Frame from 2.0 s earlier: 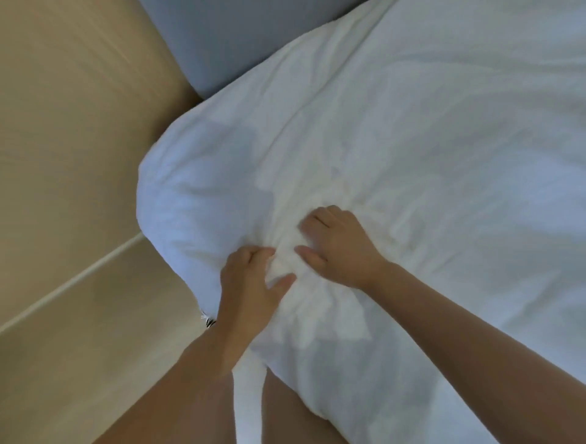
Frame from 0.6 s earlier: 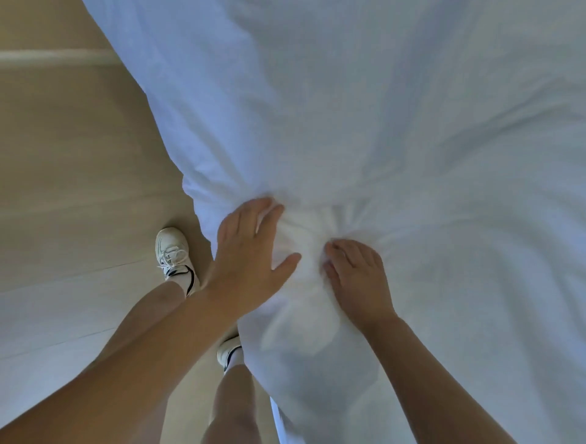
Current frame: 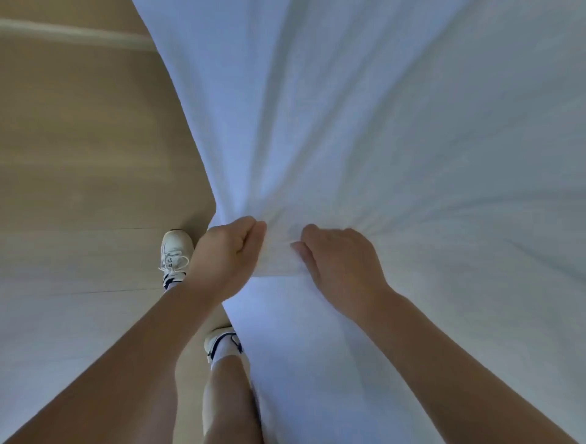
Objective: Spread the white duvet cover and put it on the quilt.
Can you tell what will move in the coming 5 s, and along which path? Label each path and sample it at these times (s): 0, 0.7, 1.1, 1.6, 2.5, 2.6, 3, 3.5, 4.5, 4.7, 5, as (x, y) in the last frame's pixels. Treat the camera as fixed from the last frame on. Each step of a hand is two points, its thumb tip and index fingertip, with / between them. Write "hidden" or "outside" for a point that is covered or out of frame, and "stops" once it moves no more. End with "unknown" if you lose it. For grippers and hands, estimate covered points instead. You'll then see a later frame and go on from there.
white duvet cover: (375, 174) (427, 269) (444, 313) (456, 340) outside outside outside outside outside outside outside
left hand: (264, 218)/(243, 247) (349, 348)/(333, 309) (356, 362)/(344, 370) outside/(354, 436) outside outside outside outside outside outside outside
right hand: (299, 236)/(310, 247) (394, 335)/(391, 339) (375, 374)/(376, 362) outside/(395, 435) outside outside outside outside outside outside outside

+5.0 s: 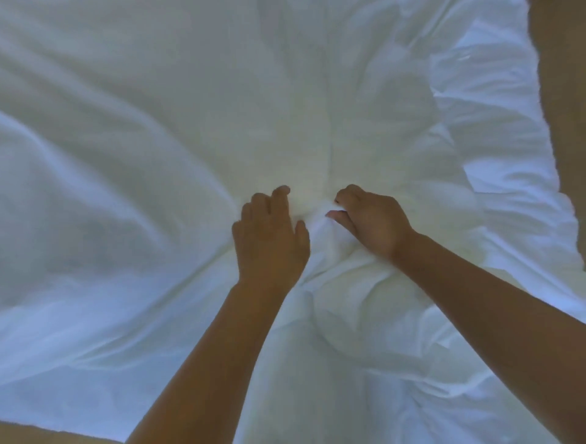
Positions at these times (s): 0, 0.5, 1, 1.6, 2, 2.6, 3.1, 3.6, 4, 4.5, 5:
white duvet cover: (238, 174) (283, 186) (347, 174) (316, 135) (246, 136) (285, 173) (336, 189) (426, 224) (425, 237) outside (585, 224)
left hand: (300, 222)/(285, 194) (424, 261)/(407, 245) (431, 251)/(419, 266) (348, 238)/(359, 252) (292, 238)/(294, 184) (250, 200)/(251, 204) (404, 267)/(401, 247) (335, 299)/(319, 286) (502, 334)/(505, 295) (547, 378)/(510, 340) outside
right hand: (327, 212)/(343, 206) (456, 273)/(489, 297) (465, 232)/(435, 239) (359, 195)/(349, 205) (318, 209)/(321, 209) (444, 314)/(448, 304) (436, 315)/(434, 319) outside (568, 394)/(572, 389) outside outside

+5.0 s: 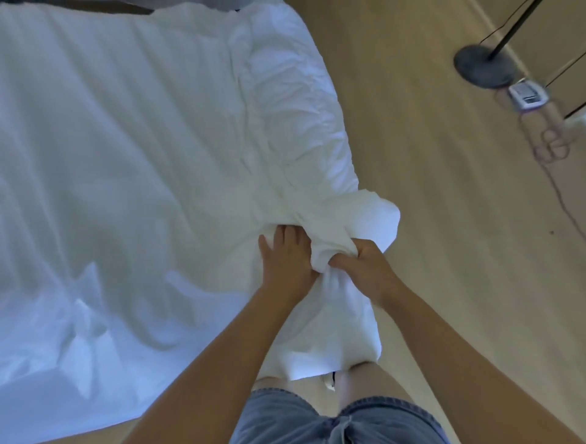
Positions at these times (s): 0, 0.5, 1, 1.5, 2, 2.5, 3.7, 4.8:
white duvet cover: (146, 192) (225, 181) (233, 180) (256, 116) (150, 128) (88, 117) (77, 2) outside
white padded quilt: (307, 128) (392, 115) (418, 90) (473, 34) (378, 59) outside stops
left hand: (319, 258)/(302, 223) (317, 244)/(319, 218) (353, 239)/(325, 219) (344, 220)/(350, 206) (260, 208)/(264, 208) (258, 212)/(261, 214) (104, 104)/(130, 98) (153, 70)/(192, 91)
right hand: (328, 258)/(328, 263) (429, 192)/(447, 195) (406, 192)/(373, 205) (375, 190)/(359, 191) (335, 184)/(314, 203) (291, 189)/(268, 197) (206, 110)/(204, 119) (175, 85)/(182, 95)

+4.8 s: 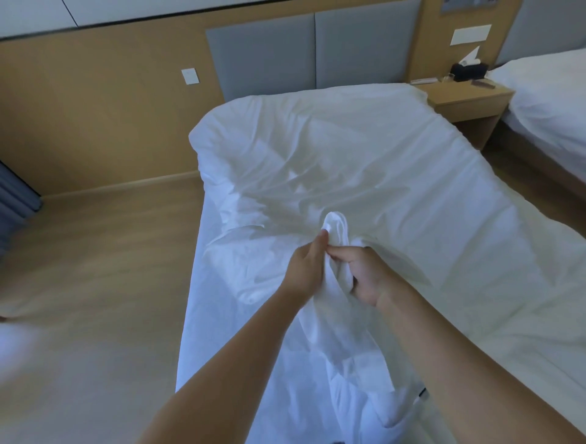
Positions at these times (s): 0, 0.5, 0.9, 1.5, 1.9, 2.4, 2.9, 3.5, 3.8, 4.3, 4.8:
white duvet cover: (353, 188) (357, 187) (355, 185) (346, 190) (349, 191) (351, 190) (347, 196) (353, 210) (360, 210) (329, 204) (309, 202)
left hand: (326, 233)/(337, 263) (341, 194)/(327, 211) (329, 209)/(322, 216) (326, 207)/(314, 234) (318, 212)/(309, 239) (319, 255)/(305, 236) (333, 310)/(315, 299) (339, 327)/(330, 334) (294, 336)/(290, 350) (236, 338)/(241, 337) (248, 328)/(266, 318)
right hand: (318, 249)/(308, 254) (311, 304)/(308, 297) (328, 267)/(323, 270) (317, 304)/(312, 306) (341, 292)/(325, 275) (323, 271)/(314, 274) (323, 273)/(294, 290) (375, 384)/(383, 394) (330, 330)/(329, 324) (268, 325)/(268, 316) (247, 345)/(245, 327)

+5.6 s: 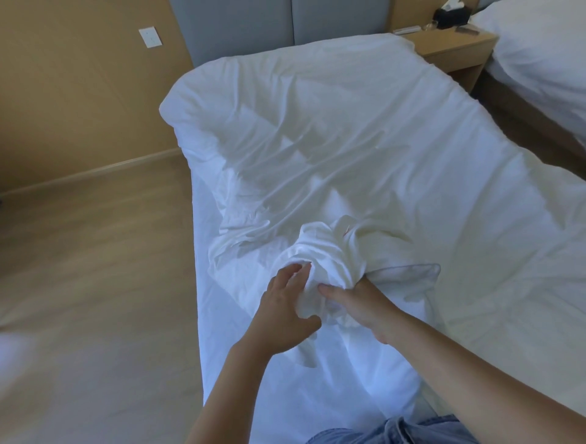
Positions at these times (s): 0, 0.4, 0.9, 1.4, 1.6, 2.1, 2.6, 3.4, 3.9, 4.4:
white duvet cover: (343, 160) (345, 157) (348, 157) (349, 157) (349, 157) (352, 152) (355, 158) (373, 158) (381, 146) (373, 157)
left hand: (319, 315)/(310, 259) (328, 301)/(319, 273) (324, 284)/(317, 278) (328, 288)/(315, 267) (345, 294)/(327, 254) (382, 274)/(369, 248) (377, 307)/(372, 286) (390, 274)/(386, 284) (372, 237)/(377, 246) (368, 238)/(369, 243)
right hand: (316, 284)/(313, 268) (336, 313)/(330, 305) (338, 297)/(338, 281) (347, 260)/(338, 265) (342, 285)/(348, 269) (379, 277)/(372, 261) (400, 281)/(396, 266) (381, 285)/(374, 294) (382, 273)/(367, 263) (360, 289)/(352, 279)

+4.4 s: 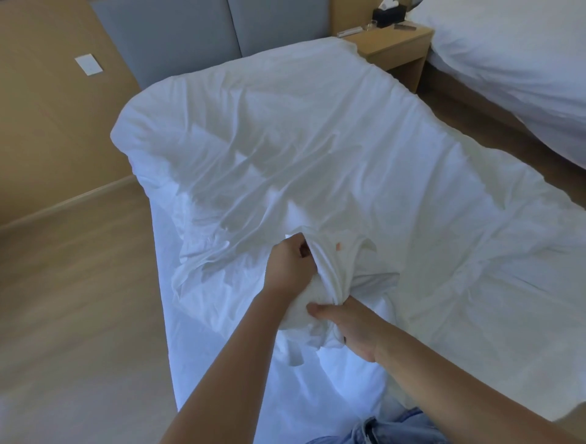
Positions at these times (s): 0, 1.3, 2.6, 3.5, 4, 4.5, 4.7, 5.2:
white duvet cover: (302, 174) (305, 180) (181, 355) (207, 358) (229, 345) (302, 290) (322, 272) (431, 237)
white padded quilt: (504, 316) (504, 316) outside (405, 388) (448, 369) (558, 303) stops
left hand: (310, 253)/(312, 258) (211, 316)/(177, 329) outside outside outside (379, 384)/(342, 356) (416, 358)/(379, 326) (572, 284)/(568, 287)
right hand: (305, 308)/(299, 298) (267, 281)/(268, 280) outside outside outside (383, 399)/(378, 402) (464, 363)/(463, 369) (556, 277)/(553, 254)

